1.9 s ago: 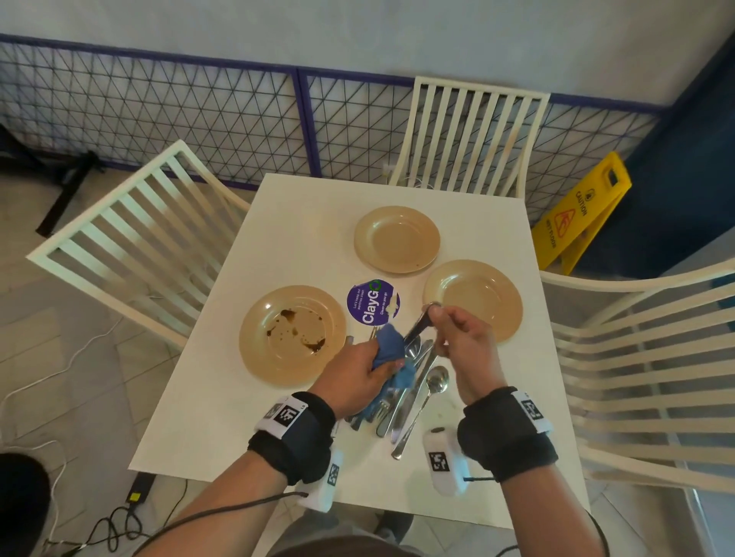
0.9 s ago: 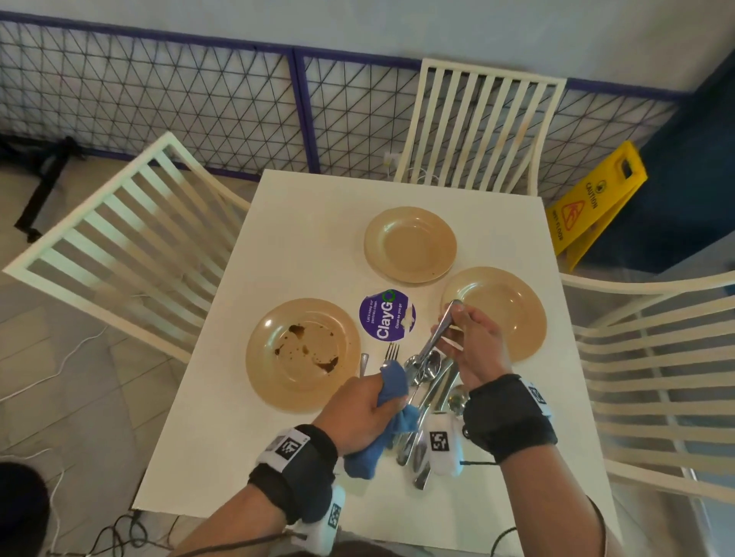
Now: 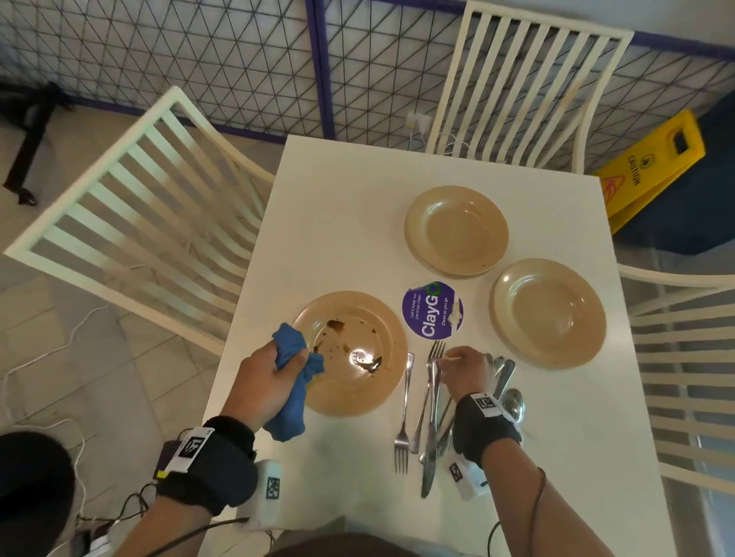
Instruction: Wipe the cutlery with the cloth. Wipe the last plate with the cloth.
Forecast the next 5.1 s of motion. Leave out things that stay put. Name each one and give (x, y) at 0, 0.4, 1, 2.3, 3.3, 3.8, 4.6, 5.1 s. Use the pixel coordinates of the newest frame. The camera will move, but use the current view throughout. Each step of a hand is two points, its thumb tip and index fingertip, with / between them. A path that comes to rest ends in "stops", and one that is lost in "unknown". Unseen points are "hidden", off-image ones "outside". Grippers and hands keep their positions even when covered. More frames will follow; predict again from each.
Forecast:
blue cloth: (294, 381) (288, 367) (369, 362) (440, 362) (468, 388) (469, 382) (569, 341) (563, 353)
tan plate: (346, 353) (337, 350) (358, 340) (494, 400) (548, 420) (552, 419) (524, 382) (539, 367)
left hand: (302, 348)/(298, 355) (298, 334)/(298, 342) (375, 370)/(364, 352) (419, 425)/(430, 372) (438, 445)/(464, 394) (453, 421)/(465, 378) (554, 424)/(602, 372) (550, 434)/(603, 368)
right hand: (443, 362)/(441, 361) (381, 363)/(395, 354) (399, 378)/(396, 357) (561, 373)/(539, 356) (623, 381)/(594, 361) (626, 371)/(598, 358) (617, 364)/(581, 339) (633, 347)/(595, 325)

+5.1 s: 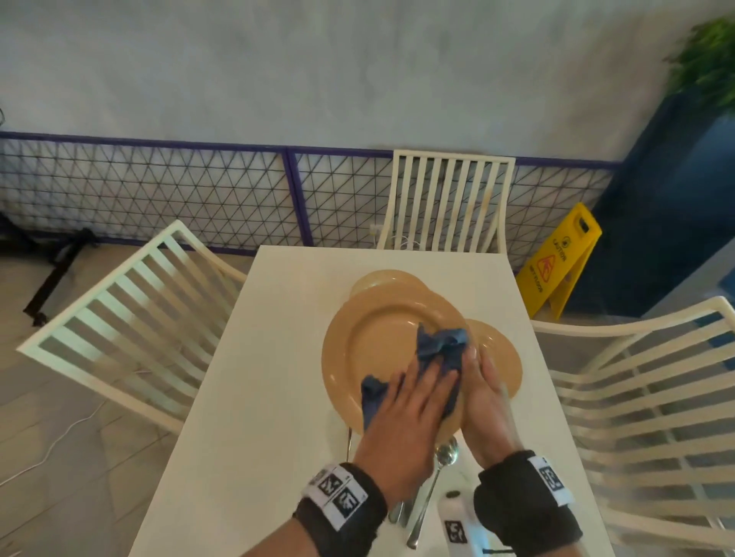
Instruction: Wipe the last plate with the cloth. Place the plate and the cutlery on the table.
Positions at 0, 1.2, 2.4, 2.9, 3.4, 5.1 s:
blue cloth: (427, 363) hidden (369, 359) (387, 365) (347, 429) hidden
tan plate: (395, 365) hidden hidden hidden (389, 385) hidden

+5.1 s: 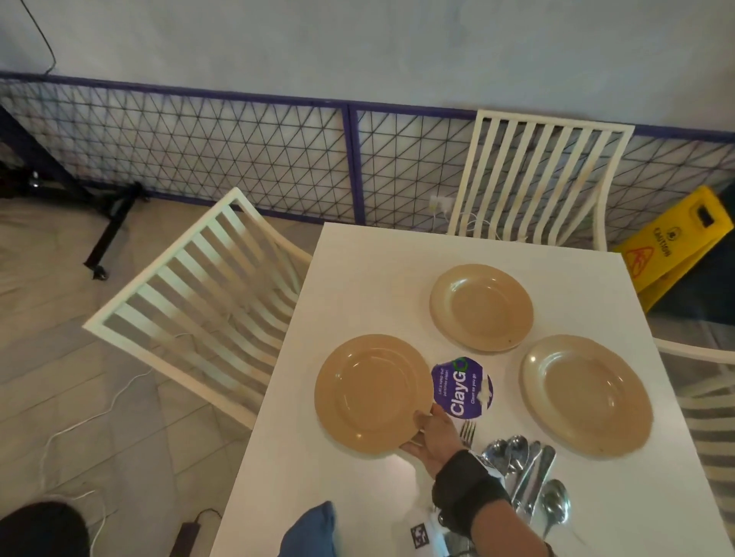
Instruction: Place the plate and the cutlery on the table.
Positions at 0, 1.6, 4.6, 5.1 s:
silver spoon: (549, 523) (549, 523) (549, 523) (542, 549)

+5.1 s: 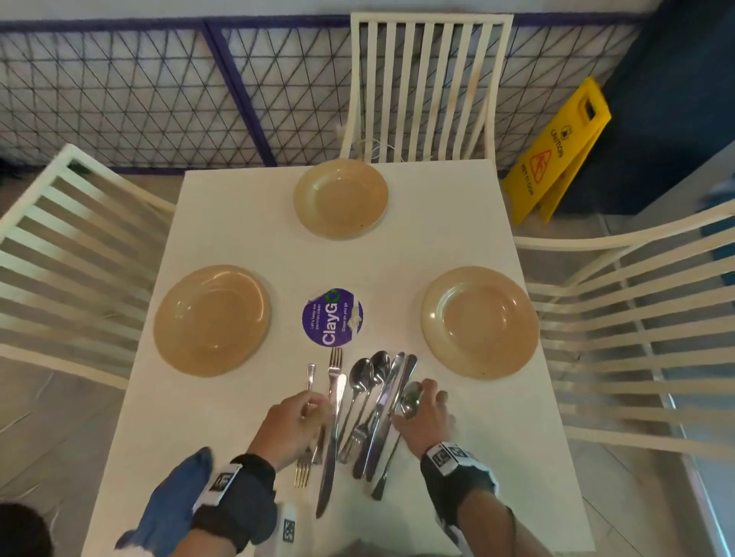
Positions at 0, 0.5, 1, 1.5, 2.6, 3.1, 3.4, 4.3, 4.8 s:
silver spoon: (395, 442) (420, 452) (415, 452) (441, 289) (468, 258) stops
left hand: (330, 401)/(332, 404) (322, 435)/(333, 437) (383, 386)/(395, 380) (390, 280)/(397, 277) (426, 252)/(428, 253) (368, 299)/(372, 306) (343, 394)/(347, 395) (344, 431)/(352, 429) unknown
right hand: (392, 417)/(415, 390) (423, 425)/(420, 401) (392, 415)/(390, 410) (486, 299)/(485, 299) (500, 262)/(499, 255) (447, 315)/(441, 312) (396, 391)/(396, 401) (372, 403)/(369, 407) unknown

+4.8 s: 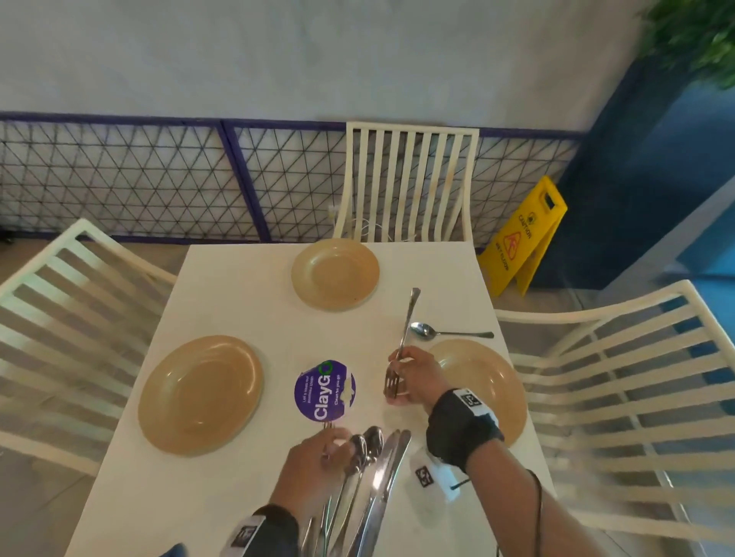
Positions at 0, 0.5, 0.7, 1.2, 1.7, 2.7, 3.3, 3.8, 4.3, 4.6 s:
silver table knife: (385, 494) (385, 494) (385, 494) (385, 494) (385, 494) (385, 494) hidden hidden hidden (391, 455)

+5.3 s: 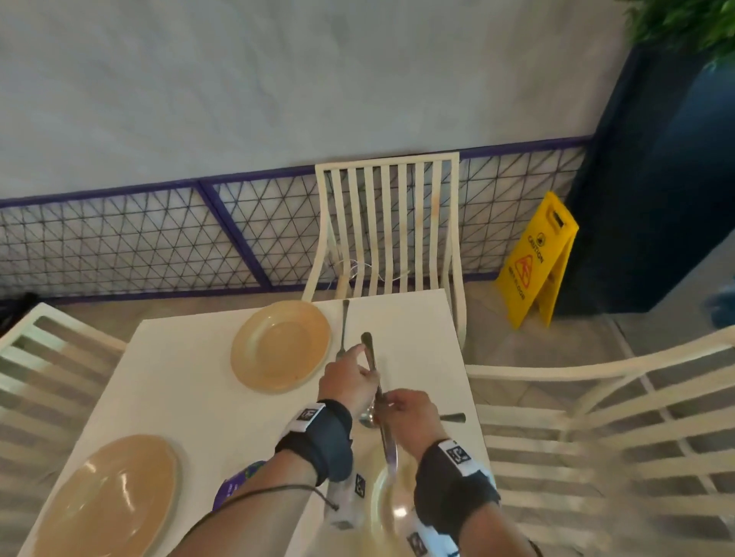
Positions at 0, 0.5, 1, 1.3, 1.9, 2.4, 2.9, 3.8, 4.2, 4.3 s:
silver table knife: (380, 402) (371, 352) (366, 349) (366, 348) (366, 348) (365, 346) (363, 341) stops
left hand: (377, 370)/(366, 342) (374, 326)/(372, 302) (367, 321)/(366, 316) (371, 321)/(367, 313) (371, 324)/(365, 318) (372, 324)/(365, 318) (369, 321)/(360, 313) outside unknown
right hand: (378, 412)/(372, 413) (365, 352)/(366, 352) (372, 357)/(371, 354) (371, 354)/(370, 354) (372, 353)/(372, 352) (370, 355)/(372, 352) (371, 360)/(372, 353) (307, 546)/(310, 534) unknown

